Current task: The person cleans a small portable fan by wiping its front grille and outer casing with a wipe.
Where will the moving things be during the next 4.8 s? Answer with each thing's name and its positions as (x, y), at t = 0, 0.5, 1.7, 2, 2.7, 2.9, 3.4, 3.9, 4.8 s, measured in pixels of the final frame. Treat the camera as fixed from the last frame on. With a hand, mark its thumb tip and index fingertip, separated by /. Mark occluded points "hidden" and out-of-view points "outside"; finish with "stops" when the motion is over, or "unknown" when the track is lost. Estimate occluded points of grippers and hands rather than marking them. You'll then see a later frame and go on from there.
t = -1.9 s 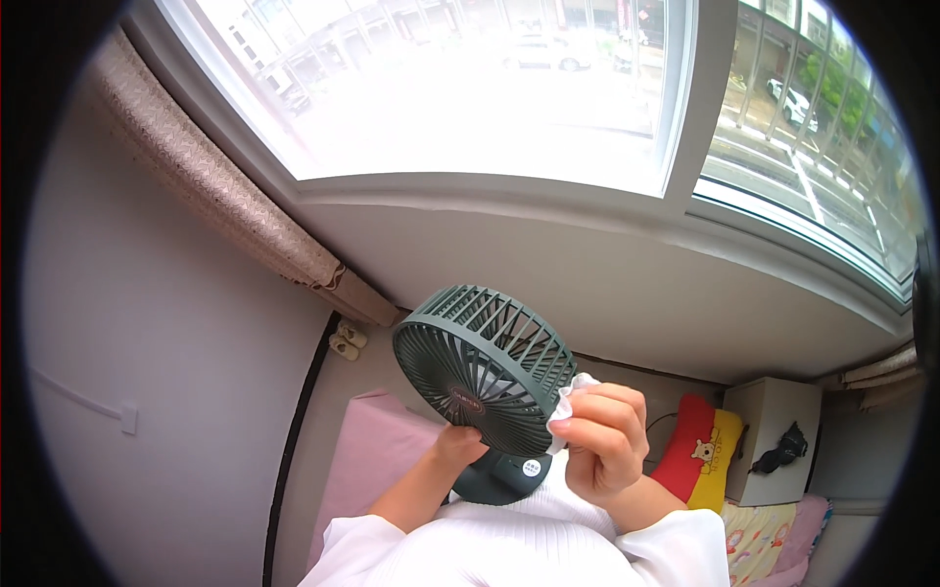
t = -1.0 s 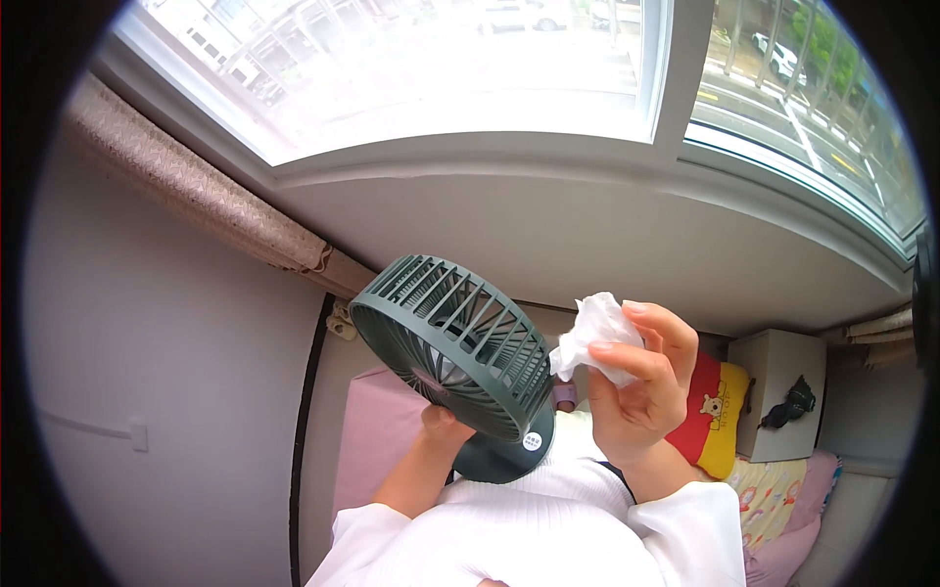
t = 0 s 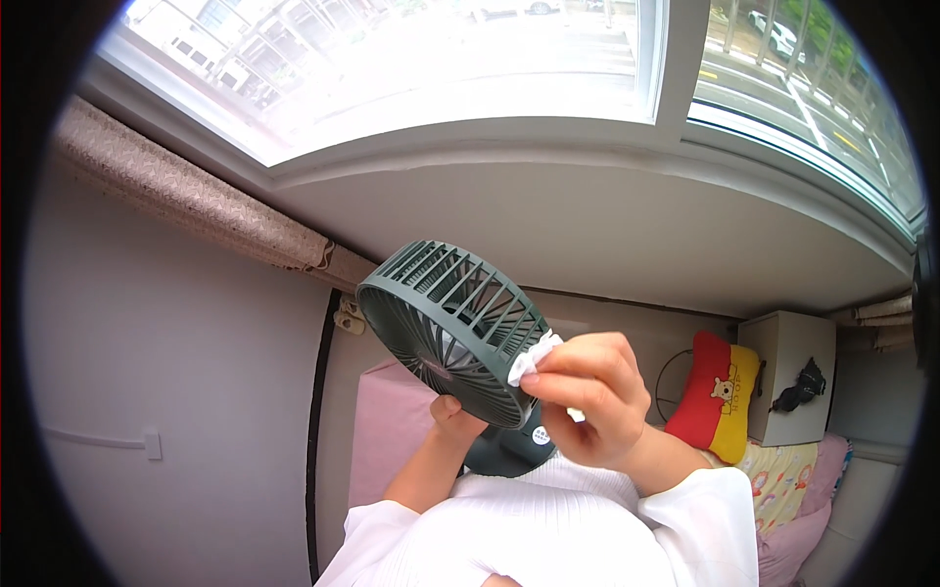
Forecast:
dark green portable fan: (458, 342) (483, 330) (479, 384) (477, 355) (480, 353) (493, 365) (493, 361) (479, 353) (489, 364)
white wipe: (535, 358) (571, 296) (606, 337) (578, 315) (559, 294) (556, 291) (551, 282) (564, 329) (585, 344)
left hand: (438, 414)/(480, 347) (480, 397)/(496, 346) (481, 430)/(397, 330) (469, 398)/(424, 350) (501, 393)/(418, 340) (512, 400)/(452, 349) (505, 395)/(449, 331) (493, 388)/(436, 330) (491, 403)/(426, 348)
right hand: (548, 384)/(534, 370) (522, 370)/(553, 276) (622, 375)/(596, 360) (607, 356)/(579, 329) (578, 354)/(557, 309) (578, 348)/(557, 305) (571, 363)/(555, 309) (577, 365)/(562, 312) (614, 344)/(607, 306)

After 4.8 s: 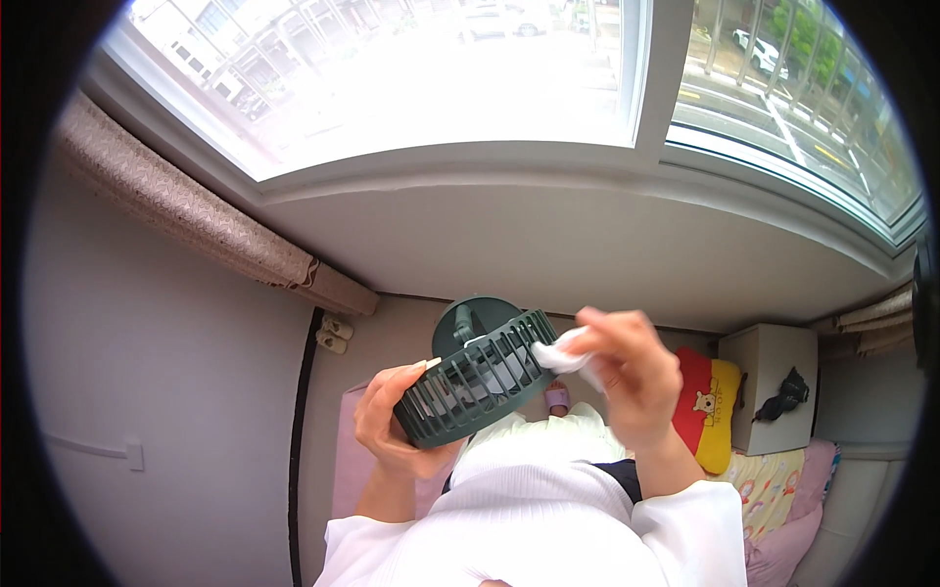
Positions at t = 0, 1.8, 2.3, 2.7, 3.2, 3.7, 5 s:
dark green portable fan: (474, 376) (490, 394) (491, 384) (480, 381) (474, 372) (488, 376) (491, 370)
white wipe: (567, 355) (575, 375) (565, 328) (560, 332) (551, 345) (607, 320) (568, 355)
left hand: (476, 413)/(413, 359) (421, 448)/(380, 350) (426, 438)/(382, 340) (424, 439)/(375, 336) (425, 425)/(378, 331) (462, 417)/(418, 352) (494, 402)/(454, 343)
right hand: (595, 356)/(587, 318) (584, 383)/(587, 377) (572, 341)/(577, 330) (565, 352)/(568, 345) (562, 367)/(562, 361) (614, 324)/(616, 313) (566, 383)/(573, 368)

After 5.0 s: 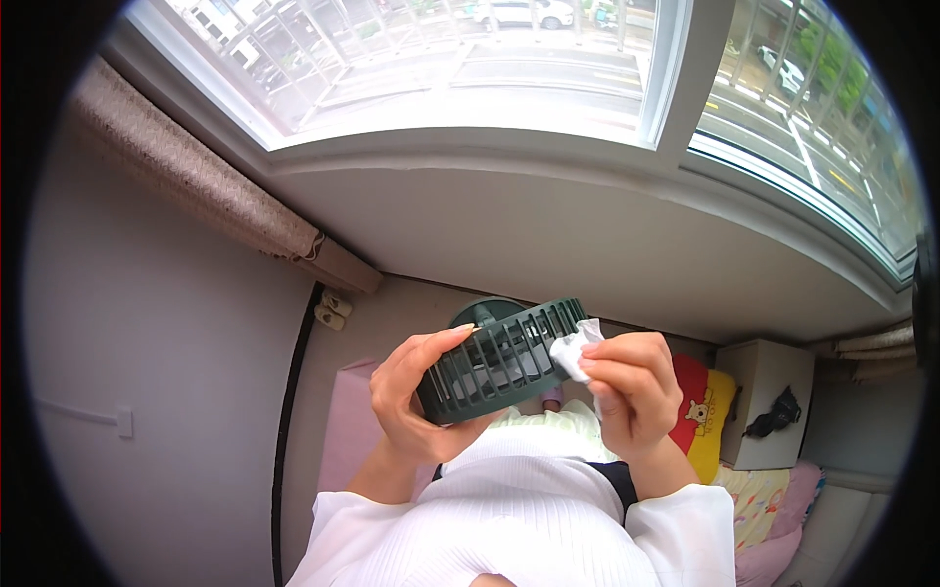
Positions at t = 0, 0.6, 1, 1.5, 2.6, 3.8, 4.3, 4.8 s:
white wipe: (577, 352) (557, 320) (561, 327) (552, 350) (551, 328) (551, 349) (552, 346) (542, 334)
left hand: (497, 393)/(463, 331) (500, 399)/(480, 339) (509, 396)/(484, 329) (526, 393)/(505, 323) (527, 387)/(504, 328) (524, 396)/(500, 329) stops
right hand: (573, 380)/(582, 365) (558, 358)/(562, 334) (547, 383)/(562, 336) (543, 393)/(543, 369) (535, 387)/(543, 341) (529, 408)/(538, 366) (535, 399)/(541, 362) (534, 394)/(538, 349)

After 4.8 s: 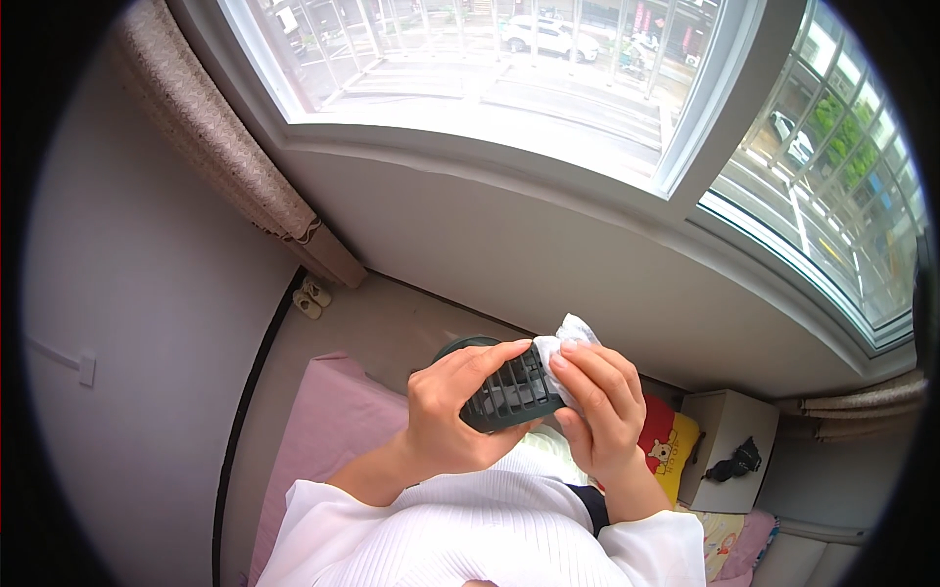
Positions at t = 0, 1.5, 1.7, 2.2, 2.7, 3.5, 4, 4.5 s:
dark green portable fan: (511, 384) (486, 357) (490, 361) (487, 368) (495, 375) (536, 356) (510, 346) (492, 344)
white wipe: (560, 351) (531, 363) (533, 367) (556, 356) (573, 365) (653, 339) (692, 364) (575, 369)
left hand: (534, 410)/(526, 345) (514, 395)/(490, 330) (514, 400)/(486, 334) (497, 411)/(456, 348) (504, 420)/(462, 358) (524, 422)/(489, 341) (512, 386)/(483, 337) (501, 380)/(479, 335)
right hand: (542, 407)/(555, 365) (504, 400)/(512, 371) (500, 406)/(515, 382) (549, 390)/(562, 357) (529, 408)/(557, 346) (647, 376)/(655, 313) (694, 392)/(689, 350) (570, 384)/(565, 339)

